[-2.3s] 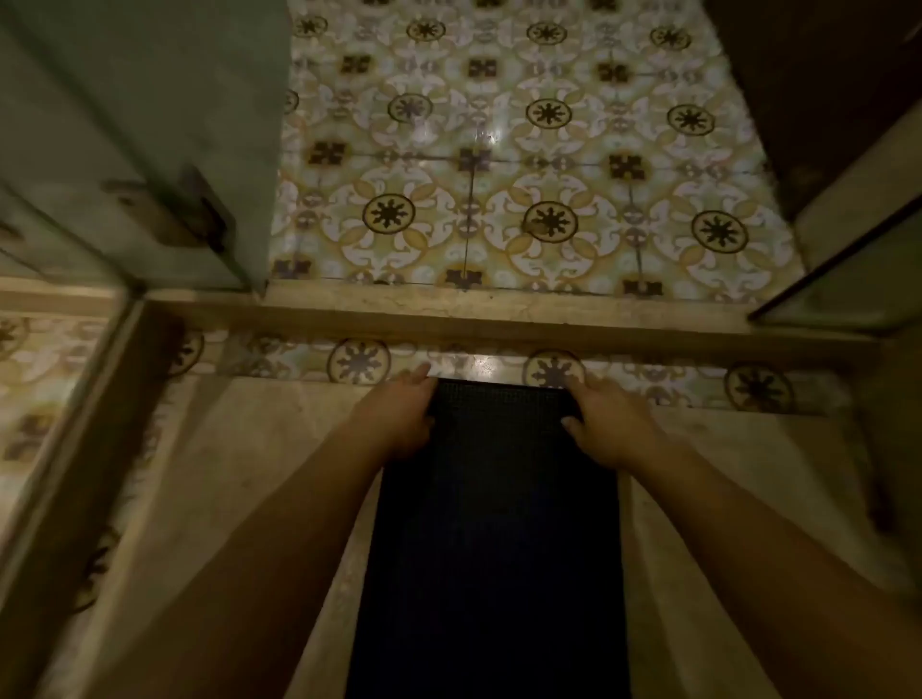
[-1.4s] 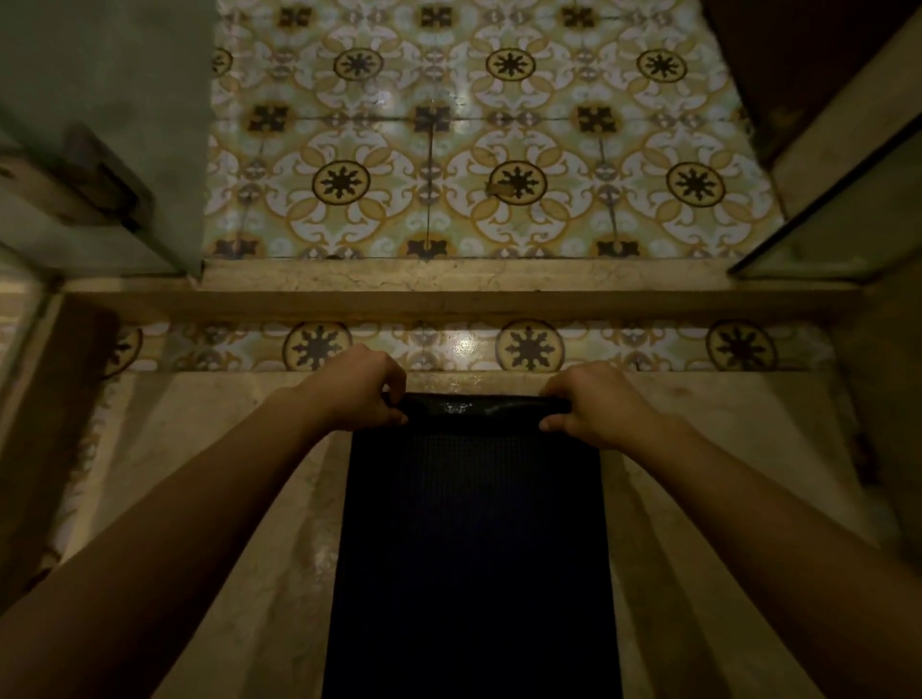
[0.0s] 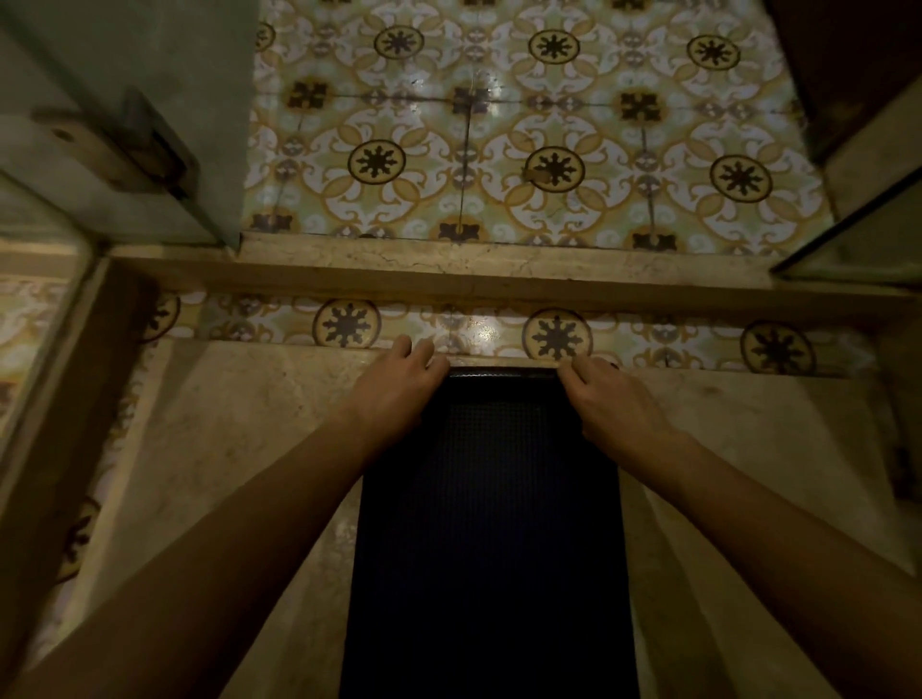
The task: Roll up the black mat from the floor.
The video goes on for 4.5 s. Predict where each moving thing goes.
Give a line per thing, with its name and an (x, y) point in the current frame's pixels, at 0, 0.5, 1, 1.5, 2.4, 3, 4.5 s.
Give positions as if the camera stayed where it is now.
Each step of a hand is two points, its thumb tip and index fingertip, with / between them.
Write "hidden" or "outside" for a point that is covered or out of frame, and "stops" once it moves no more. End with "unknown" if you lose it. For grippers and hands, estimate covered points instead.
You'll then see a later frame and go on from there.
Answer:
black mat: (493, 533) (492, 542) (491, 550) (490, 556) (492, 571) (490, 576) (490, 599)
left hand: (421, 395)/(435, 362) (420, 399)/(432, 376) (414, 396)/(423, 387) (416, 406)/(432, 388) (415, 418)/(432, 401) (409, 432)/(428, 411) (414, 458)/(432, 446)
right hand: (595, 407)/(575, 382) (587, 409)/(572, 392) (586, 414)/(562, 385) (578, 415)/(564, 395) (574, 432)/(562, 410) (582, 439)/(567, 420) (581, 485)/(562, 462)

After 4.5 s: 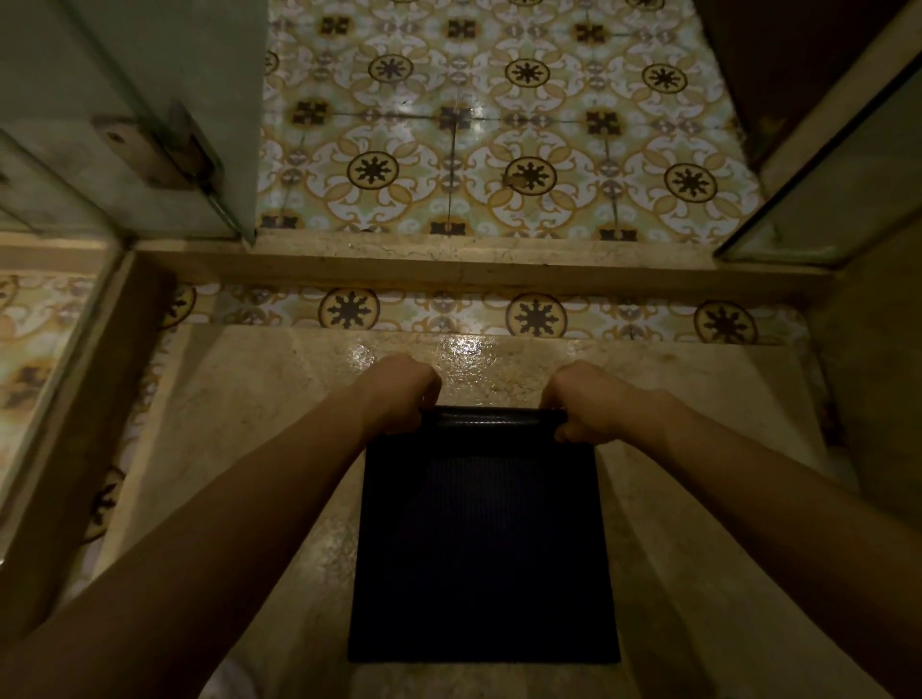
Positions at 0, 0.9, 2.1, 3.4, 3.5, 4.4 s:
black mat: (483, 530) (488, 466) (490, 453) (490, 464) (491, 464) (489, 473)
left hand: (414, 413)/(429, 404) (425, 384)/(432, 356) (422, 375)/(436, 355) (418, 395)/(440, 381) (420, 404)/(440, 381) (418, 433)/(439, 395)
right hand: (558, 431)/(542, 415) (563, 395)/(557, 370) (568, 393)/(559, 368) (570, 400)/(557, 385) (565, 408)/(558, 386) (567, 430)/(549, 400)

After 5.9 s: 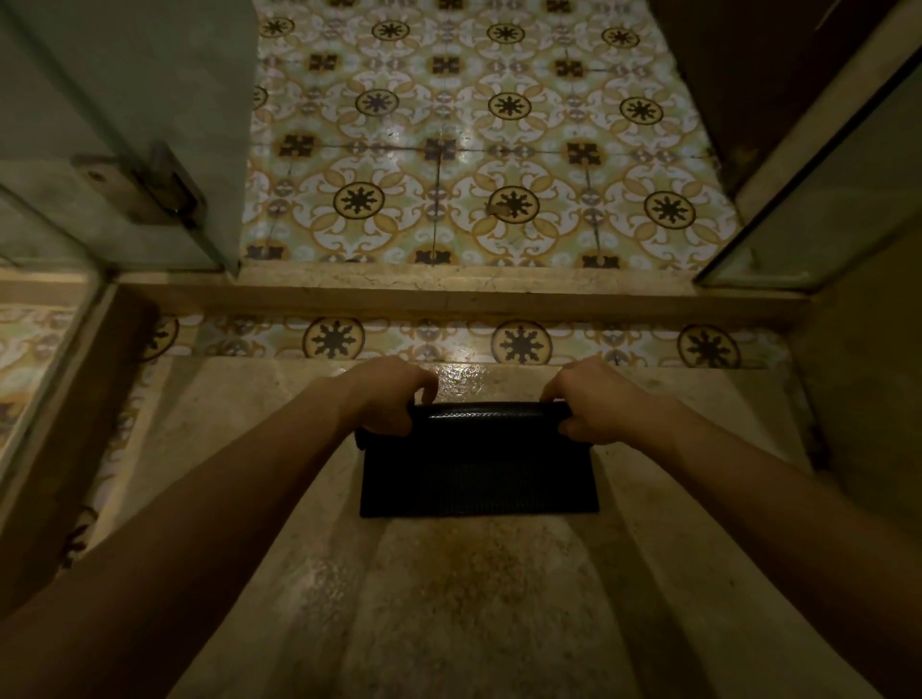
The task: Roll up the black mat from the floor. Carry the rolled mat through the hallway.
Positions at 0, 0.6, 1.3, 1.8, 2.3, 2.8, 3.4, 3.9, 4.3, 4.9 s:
black mat: (480, 457) (478, 466) (479, 486) (483, 516) (481, 548) (480, 595) hidden hidden hidden hidden
left hand: (406, 425)/(428, 401) (407, 443)/(421, 422) (392, 505)/(413, 452) (401, 543)/(408, 484) (434, 592)/(407, 525) (373, 624)/(388, 550) unknown
right hand: (561, 424)/(542, 402) (557, 440)/(546, 422) (565, 516)/(539, 454) (556, 567)/(552, 490) (564, 581)/(543, 514) (604, 668)/(579, 578) unknown

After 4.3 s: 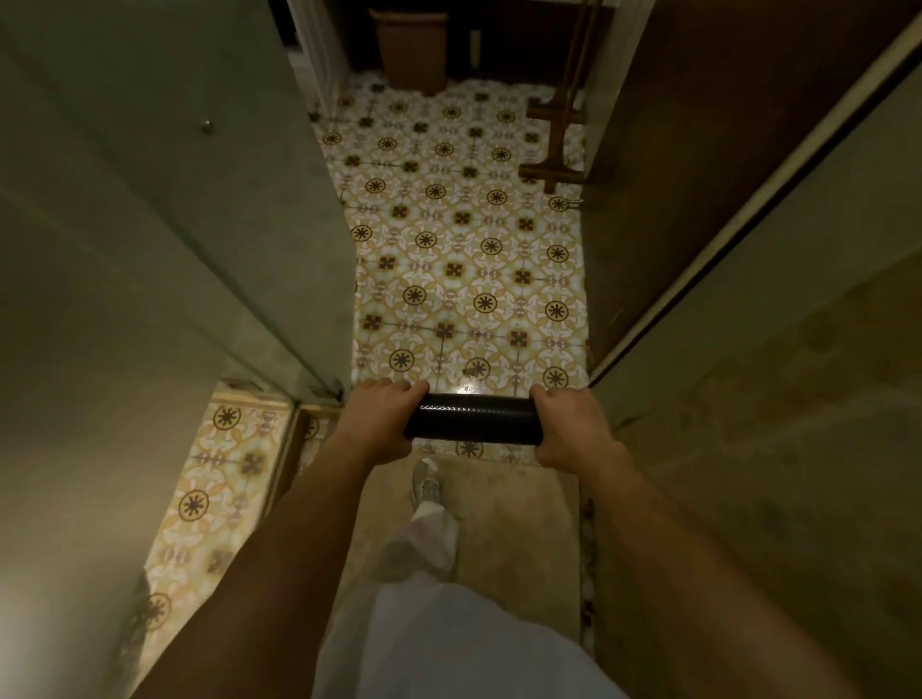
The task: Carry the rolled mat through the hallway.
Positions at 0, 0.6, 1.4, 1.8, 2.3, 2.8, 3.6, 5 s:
black mat: (474, 418) (437, 256) (463, 94) (459, 44) outside outside outside outside
left hand: (406, 438)/(418, 400) (375, 268)/(388, 234) (417, 105)/(422, 85) (415, 59)/(419, 41) (369, 4)/outside outside outside outside
right hand: (541, 445)/(536, 404) (494, 282)/(494, 248) (509, 111)/(506, 87) (502, 57)/(497, 33) outside outside outside outside

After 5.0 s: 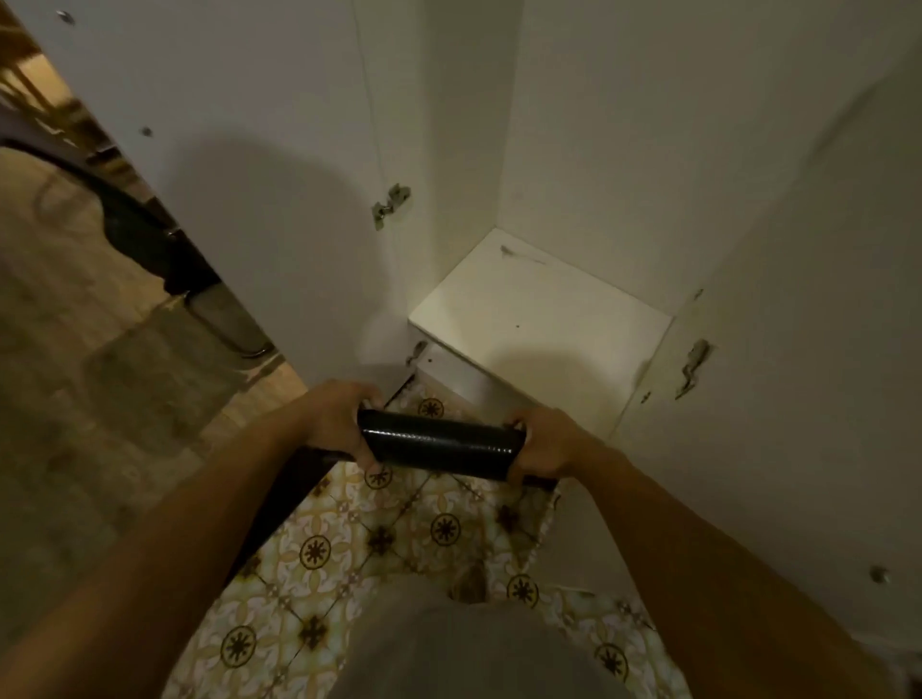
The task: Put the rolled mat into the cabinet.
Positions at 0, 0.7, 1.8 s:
black mat: (439, 445) (503, 246) (535, 248)
left hand: (375, 473)/(381, 419) (449, 215)/(454, 224) (505, 228)/(500, 235)
right hand: (506, 485)/(501, 434) (546, 259)/(546, 265) (567, 259)/(575, 265)

